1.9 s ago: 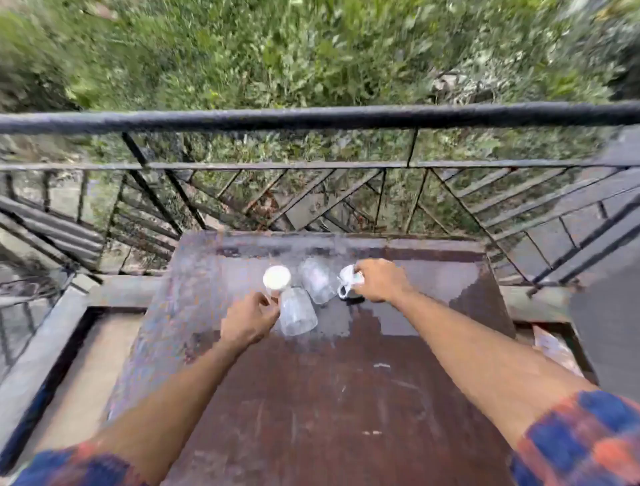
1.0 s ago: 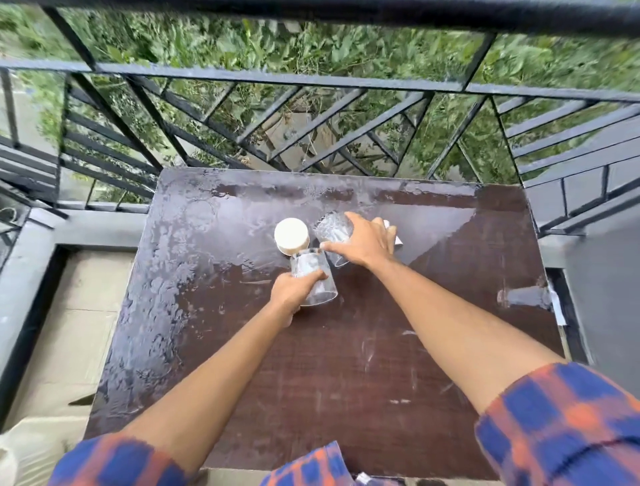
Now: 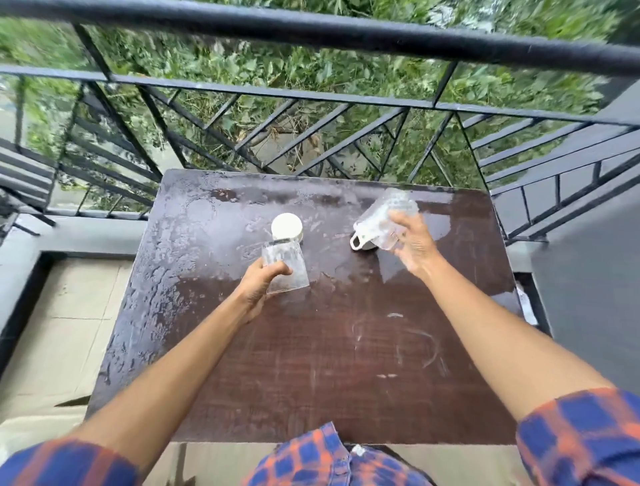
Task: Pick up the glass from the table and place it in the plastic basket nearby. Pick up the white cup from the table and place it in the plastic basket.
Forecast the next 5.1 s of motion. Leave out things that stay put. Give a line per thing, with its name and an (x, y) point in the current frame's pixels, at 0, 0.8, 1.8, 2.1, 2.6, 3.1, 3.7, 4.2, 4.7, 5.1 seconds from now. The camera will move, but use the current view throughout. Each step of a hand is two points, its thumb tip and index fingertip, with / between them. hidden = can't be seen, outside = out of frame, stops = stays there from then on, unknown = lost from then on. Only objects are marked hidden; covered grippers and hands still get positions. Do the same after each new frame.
clear smooth drinking glass: (285, 267) outside outside outside outside stops
clear textured drinking glass: (386, 219) (105, 421) outside outside outside stops
round white-topped container: (287, 228) (287, 228) (287, 228) (287, 228) (287, 228) (287, 228) (287, 228) (308, 251) (149, 380) outside
small white cup with handle: (365, 238) (365, 238) (365, 238) (365, 238) (365, 238) (365, 238) (365, 238) (358, 244) (235, 321) (72, 453)
left hand: (292, 272)/(294, 261) outside outside outside outside (121, 388)/(116, 376) (302, 251)/(275, 223) (324, 258)/(310, 242) (165, 375)/(140, 360) outside
right hand: (383, 219)/(386, 213) (118, 441)/(95, 382) outside/(38, 484) outside/(42, 478) outside (205, 363)/(198, 358) (372, 236)/(394, 219) (351, 246)/(367, 230) (228, 347)/(222, 317) outside/(73, 449)

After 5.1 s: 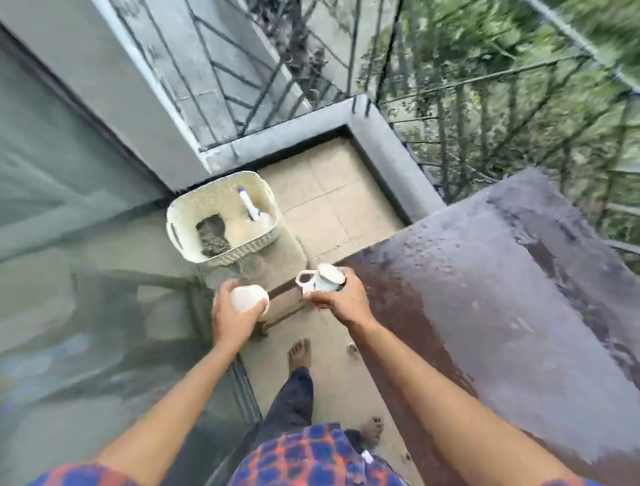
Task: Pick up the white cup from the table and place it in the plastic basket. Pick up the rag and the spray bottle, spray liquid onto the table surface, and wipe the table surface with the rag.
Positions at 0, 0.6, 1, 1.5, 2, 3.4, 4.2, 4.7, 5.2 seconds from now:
round white-topped container: (249, 300) (242, 269) (247, 265) (245, 264) (243, 263) (243, 263) (243, 263) (243, 263) hidden
small white cup with handle: (324, 281) (282, 251) (284, 251) (278, 251) (278, 253) (278, 253) (278, 253) (278, 253) hidden
dark checkered rag: (212, 235) (212, 235) (212, 235) (212, 235) (212, 235) (214, 227) (309, 222) (410, 299) (461, 269)
white spray bottle with blue nozzle: (256, 213) (256, 213) (256, 213) (256, 213) (256, 213) (241, 210) (394, 262) (497, 461) (527, 425)
left hand: (265, 306)/(238, 285) (253, 275)/(231, 261) (260, 274)/(236, 259) (262, 272)/(232, 258) (219, 260)/(215, 257) (218, 224)/(207, 224) (322, 224)/(311, 215) (414, 305)/(408, 286) (466, 280)/(455, 263)
right hand: (304, 299)/(324, 278) (277, 261)/(287, 244) (277, 259)/(289, 246) (281, 261)/(285, 239) (281, 224)/(276, 216) (220, 205)/(228, 201) (393, 217)/(396, 205) (518, 392)/(513, 402) (549, 349)/(539, 361)

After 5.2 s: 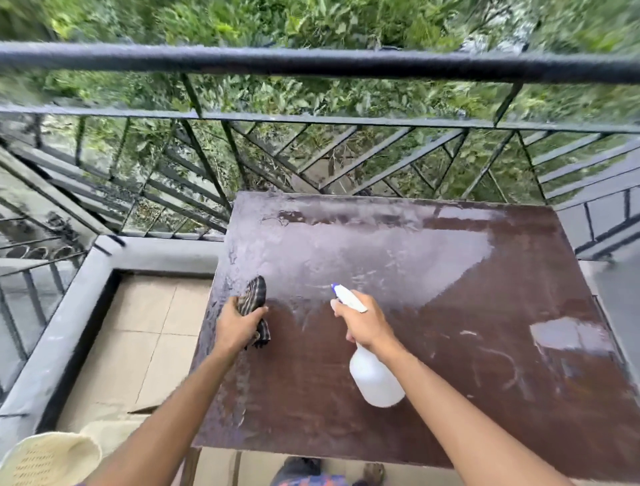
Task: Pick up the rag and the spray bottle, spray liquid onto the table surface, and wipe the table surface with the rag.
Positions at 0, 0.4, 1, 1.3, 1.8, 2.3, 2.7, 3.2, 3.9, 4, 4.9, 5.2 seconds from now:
dark checkered rag: (254, 310) (246, 248) (248, 225) (256, 206) (309, 214) (401, 223) (398, 218) (247, 216) (340, 229) (378, 229) (268, 248) (228, 267)
white spray bottle with blue nozzle: (371, 358) (343, 291) (333, 270) (354, 265) (392, 273) (453, 280) (443, 281) (367, 269) (421, 282) (435, 285) (367, 300) (345, 303)
left hand: (266, 310)/(250, 307) (254, 252)/(238, 239) (254, 222)/(247, 213) (262, 198)/(253, 188) (319, 208)/(310, 194) (414, 223)/(409, 207) (409, 214)/(407, 199) (250, 210)/(239, 203) (349, 224)/(339, 209) (389, 230)/(382, 214) (274, 243)/(270, 235) (231, 264)/(223, 255)
right hand: (331, 303)/(338, 313) (308, 246)/(310, 253) (296, 231)/(303, 238) (316, 228)/(318, 234) (357, 229)/(361, 233) (423, 233)/(425, 243) (415, 236)/(415, 242) (333, 229)/(335, 235) (391, 235)/(391, 241) (407, 237)/(407, 245) (330, 253)/(329, 249) (302, 258)/(304, 258)

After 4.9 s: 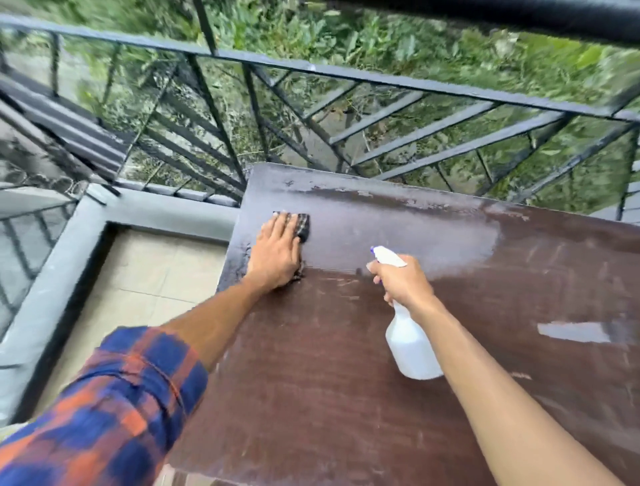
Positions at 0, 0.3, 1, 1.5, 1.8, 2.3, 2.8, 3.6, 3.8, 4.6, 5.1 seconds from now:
dark checkered rag: (289, 243) (239, 262) (352, 280) (456, 317) (422, 331) (263, 313) (248, 341) (419, 410) (360, 416) (198, 435) (340, 468)
white spray bottle with blue nozzle: (409, 330) (383, 337) (485, 371) (514, 408) (469, 426) (367, 421) (381, 449) outside outside outside outside
left hand: (296, 238)/(290, 223) (241, 258)/(232, 243) (368, 280)/(355, 255) (476, 336)/(472, 304) (439, 352)/(446, 322) (268, 313)/(260, 289) (260, 338)/(235, 323) (425, 430)/(434, 392) (367, 430)/(370, 392) (208, 440)/(184, 412) outside/(365, 449)
right hand: (369, 266)/(368, 258) (336, 271)/(337, 271) (451, 297)/(446, 295) (489, 325)/(484, 331) (450, 342)/(442, 342) (335, 341)/(334, 345) (347, 368)/(349, 376) (463, 437)/(459, 441) (419, 443)/(413, 442) (292, 451)/(295, 464) (356, 465)/(352, 463)

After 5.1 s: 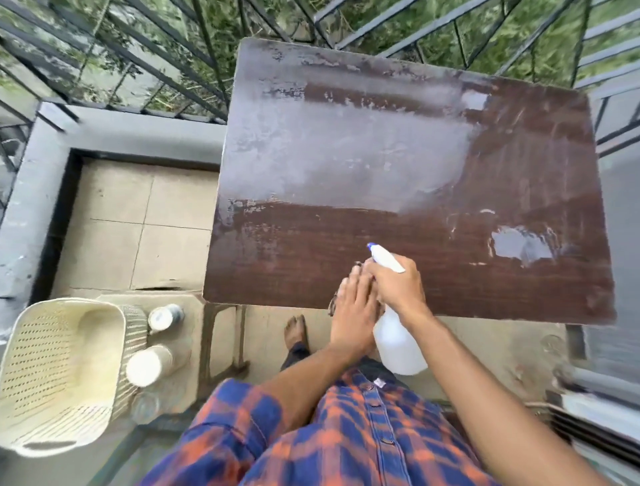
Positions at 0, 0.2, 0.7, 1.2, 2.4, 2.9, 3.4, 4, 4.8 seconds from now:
dark checkered rag: (351, 292) (385, 300) (406, 307) (360, 215) (397, 220) (416, 209) (436, 255) (436, 186) (448, 190)
white spray bottle with blue nozzle: (396, 327) (432, 339) (448, 344) (432, 311) (464, 308) (478, 317) (507, 332) (521, 324) (541, 364)
left hand: (380, 310)/(370, 276) (405, 322)/(408, 298) (396, 329)/(425, 308) (366, 212)/(372, 186) (411, 231)/(409, 208) (423, 215)/(424, 196) (447, 273)/(452, 248) (449, 192)/(448, 171) (459, 195)/(460, 175)
right hand: (369, 265)/(365, 267) (415, 274)/(412, 281) (441, 277)/(434, 271) (424, 250)/(419, 255) (457, 249)/(453, 255) (470, 257)/(466, 264) (501, 273)/(495, 281) (521, 268)/(515, 271) (548, 306)/(538, 307)

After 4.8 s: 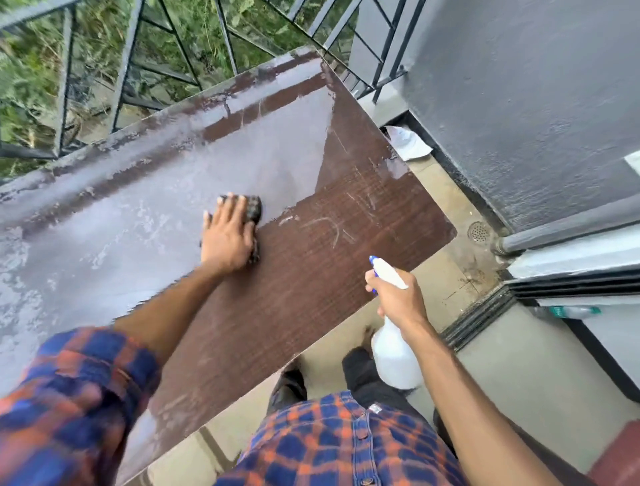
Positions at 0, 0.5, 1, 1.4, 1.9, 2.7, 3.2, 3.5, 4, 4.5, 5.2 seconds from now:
dark checkered rag: (238, 225) (361, 262) (305, 212) (417, 241) (310, 298) (435, 224) (344, 201) (413, 203) (326, 157) (375, 135) (350, 129)
white spray bottle with blue nozzle: (394, 341) (444, 310) (468, 302) (496, 284) (471, 292) (506, 292) (478, 267) (477, 242) (460, 200) (472, 155) (430, 127)
left hand: (249, 224)/(241, 202) (375, 271)/(373, 247) (319, 210)/(296, 196) (433, 253)/(426, 230) (326, 300)/(309, 277) (451, 224)/(450, 209) (361, 206)/(340, 187) (429, 217)/(428, 197) (338, 158)/(320, 142) (393, 139)/(375, 123) (366, 135)/(351, 117)
right hand: (372, 280)/(367, 286) (409, 255)/(408, 265) (429, 250)/(428, 260) (465, 239)/(461, 242) (437, 247)/(434, 256) (484, 240)/(483, 248) (455, 218)/(448, 223) (452, 195)/(449, 197) (426, 165)/(425, 167) (429, 126)/(426, 137) (390, 97)/(388, 106)

